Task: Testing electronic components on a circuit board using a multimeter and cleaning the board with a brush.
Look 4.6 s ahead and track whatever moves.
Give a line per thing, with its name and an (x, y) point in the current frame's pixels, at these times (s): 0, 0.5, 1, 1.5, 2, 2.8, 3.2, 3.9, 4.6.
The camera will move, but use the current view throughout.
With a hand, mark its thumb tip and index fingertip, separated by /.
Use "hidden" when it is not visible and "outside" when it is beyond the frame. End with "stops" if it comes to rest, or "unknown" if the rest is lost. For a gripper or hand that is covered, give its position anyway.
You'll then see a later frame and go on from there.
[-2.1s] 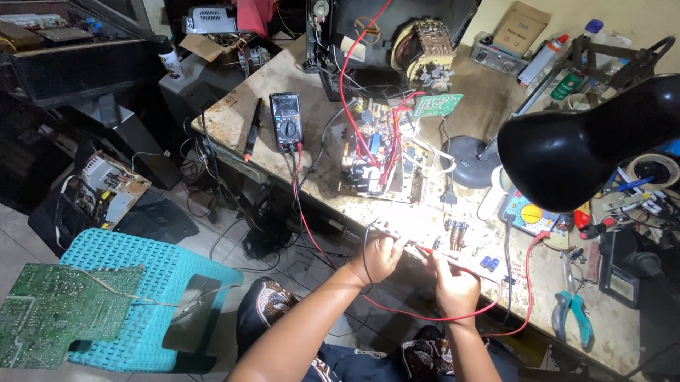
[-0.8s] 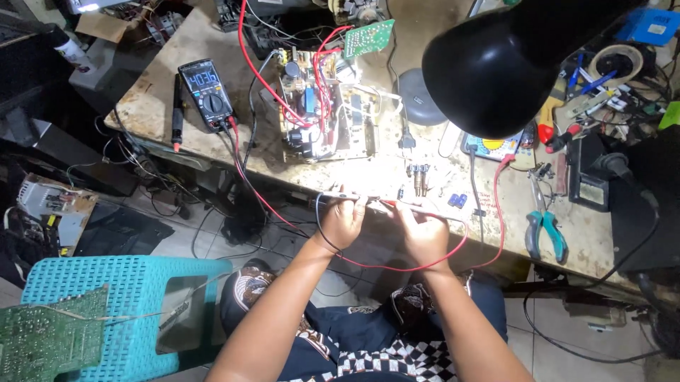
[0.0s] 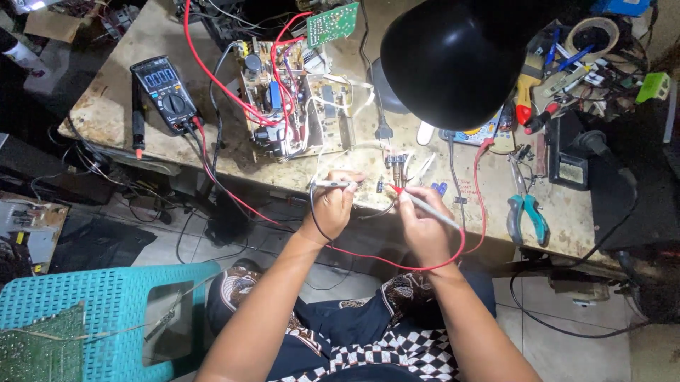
grey multimeter probe with black lead: (334, 184) (320, 191) (342, 197) (352, 188) stops
red-tipped multimeter probe with red lead: (423, 206) (382, 202) (437, 215) (435, 193) (430, 189) stops
left hand: (355, 182)/(357, 180) (344, 188)/(344, 189) (368, 195)/(361, 194) (378, 194)/(371, 195) (378, 192)/(370, 196) (375, 193)/(369, 196) stops
right hand: (400, 195)/(403, 189) (388, 195)/(384, 189) (425, 198)/(417, 180) (411, 193)/(410, 191) (407, 190)/(404, 189) stops

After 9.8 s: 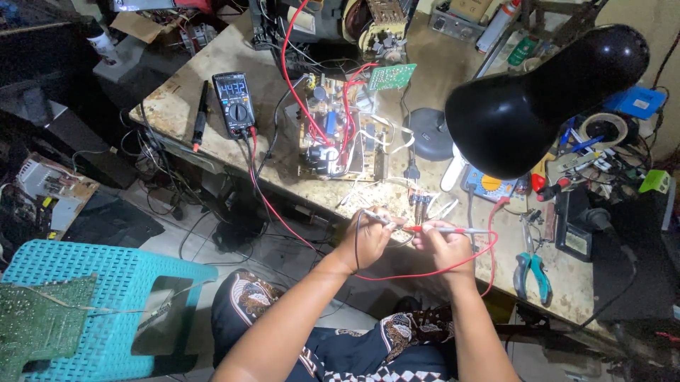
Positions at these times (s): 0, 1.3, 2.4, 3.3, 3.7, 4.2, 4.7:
grey multimeter probe with black lead: (378, 218) (372, 218) (366, 220) stops

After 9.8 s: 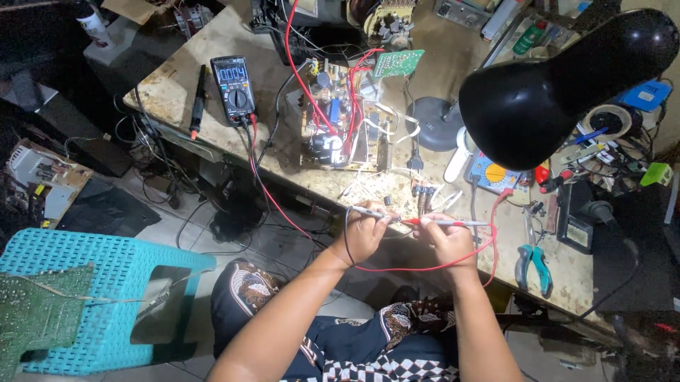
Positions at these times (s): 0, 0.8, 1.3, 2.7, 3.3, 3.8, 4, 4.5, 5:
left hand: (392, 218)/(386, 218) (395, 216)/(390, 216) (393, 216)/(389, 216) (392, 220)/(400, 215) stops

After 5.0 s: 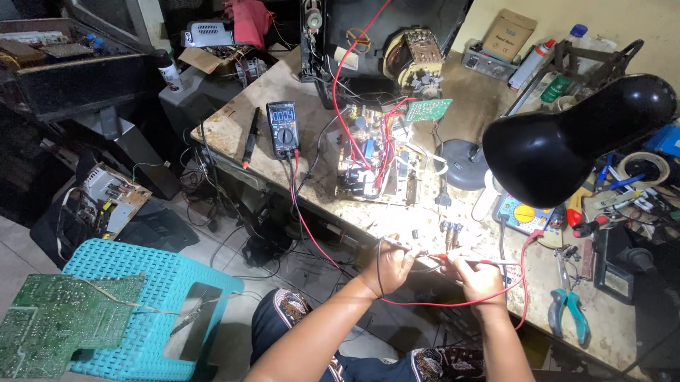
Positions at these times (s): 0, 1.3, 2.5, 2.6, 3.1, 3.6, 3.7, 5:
grey multimeter probe with black lead: (401, 244) (399, 245) (398, 246) (398, 246) (398, 246) (399, 246) (398, 245) (558, 270)
red-tipped multimeter probe with red lead: (472, 260) (469, 258) (470, 259) (471, 259) (470, 258) (469, 258) (469, 258) (561, 302)
left hand: (415, 255)/(421, 248) (417, 251)/(413, 248) (417, 252)/(412, 249) (417, 252)/(412, 251) (417, 253)/(412, 252) (417, 252)/(412, 251) (419, 252)/(413, 252) (427, 250)/(426, 242)
right hand: (453, 259)/(446, 264) (448, 257)/(447, 259) (447, 257)/(446, 258) (446, 257)/(446, 258) (446, 257)/(447, 258) (449, 260)/(449, 260) (448, 262)/(447, 260) (556, 294)/(554, 287)

